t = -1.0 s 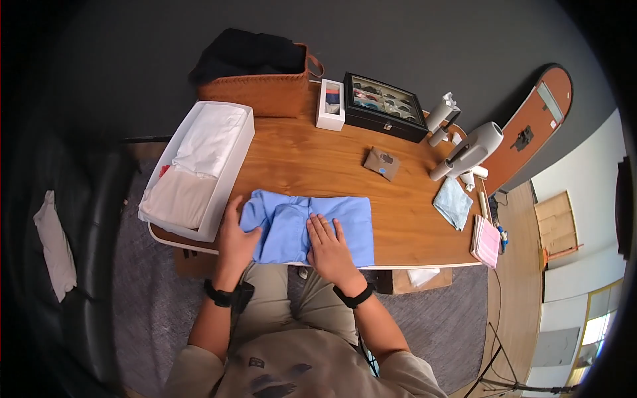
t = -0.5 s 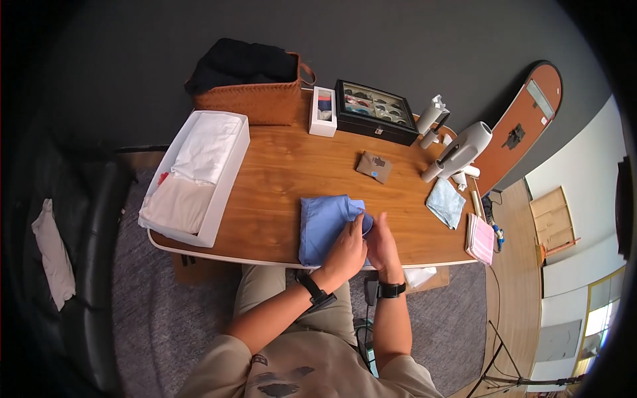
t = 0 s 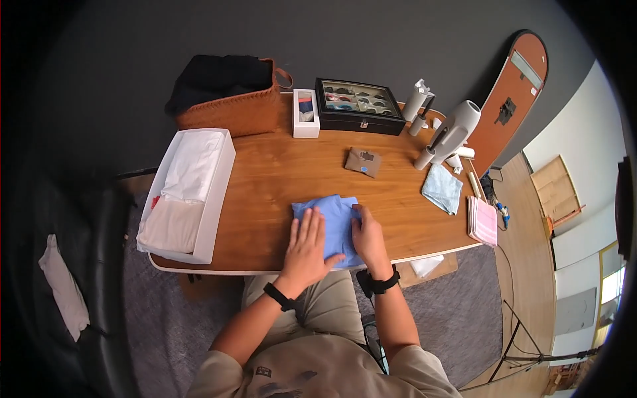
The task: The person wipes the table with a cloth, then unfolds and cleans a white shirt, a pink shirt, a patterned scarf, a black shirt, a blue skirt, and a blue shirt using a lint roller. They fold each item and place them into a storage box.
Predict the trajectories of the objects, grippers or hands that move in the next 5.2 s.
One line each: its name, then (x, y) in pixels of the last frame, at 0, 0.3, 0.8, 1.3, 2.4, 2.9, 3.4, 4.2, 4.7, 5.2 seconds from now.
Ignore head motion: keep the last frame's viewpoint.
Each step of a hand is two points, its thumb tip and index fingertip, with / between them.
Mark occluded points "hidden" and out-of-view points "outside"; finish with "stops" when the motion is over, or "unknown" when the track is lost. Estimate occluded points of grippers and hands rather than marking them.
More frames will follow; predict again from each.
blue shirt: (330, 231) (331, 231) (335, 233) (318, 258) (194, 160) stops
small brown paper sachet: (363, 162) (363, 162) (363, 162) (363, 162) (363, 162) (363, 162) (363, 162) (363, 162) (363, 162) (355, 174)
left hand: (341, 254)/(322, 216) (351, 271)/(341, 227) (346, 270)/(342, 231) (322, 281)/(329, 268) (180, 141)/(181, 151) (173, 149)/(166, 146) (219, 152)/(218, 133) (213, 152)/(208, 134) (214, 158)/(202, 140) (215, 183)/(208, 158)
right hand: (352, 220)/(355, 207) (359, 222)/(357, 206) (335, 217)/(330, 201) (342, 250)/(343, 231) (353, 244)/(356, 230) (353, 244)/(357, 230) (353, 244)/(357, 230) (356, 248)/(360, 232) (354, 230)/(358, 220) (354, 179)/(354, 176)

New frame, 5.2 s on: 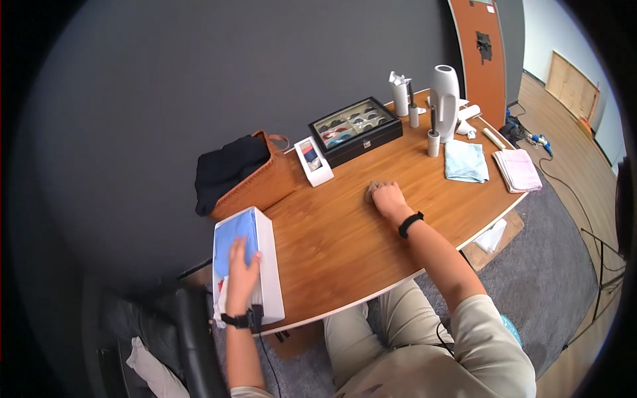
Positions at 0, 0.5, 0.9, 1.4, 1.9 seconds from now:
small brown paper sachet: (377, 193) (318, 299) (329, 300) (288, 296) (249, 276)
left hand: (259, 256)/(245, 239) (313, 301)/(309, 286) (313, 303)/(312, 296) (267, 296)/(259, 293) (250, 286)/(237, 263)
right hand: (377, 199)/(377, 196) (327, 281)/(319, 283) (335, 300)/(323, 290) (332, 287)/(327, 281) (349, 280)/(344, 280)

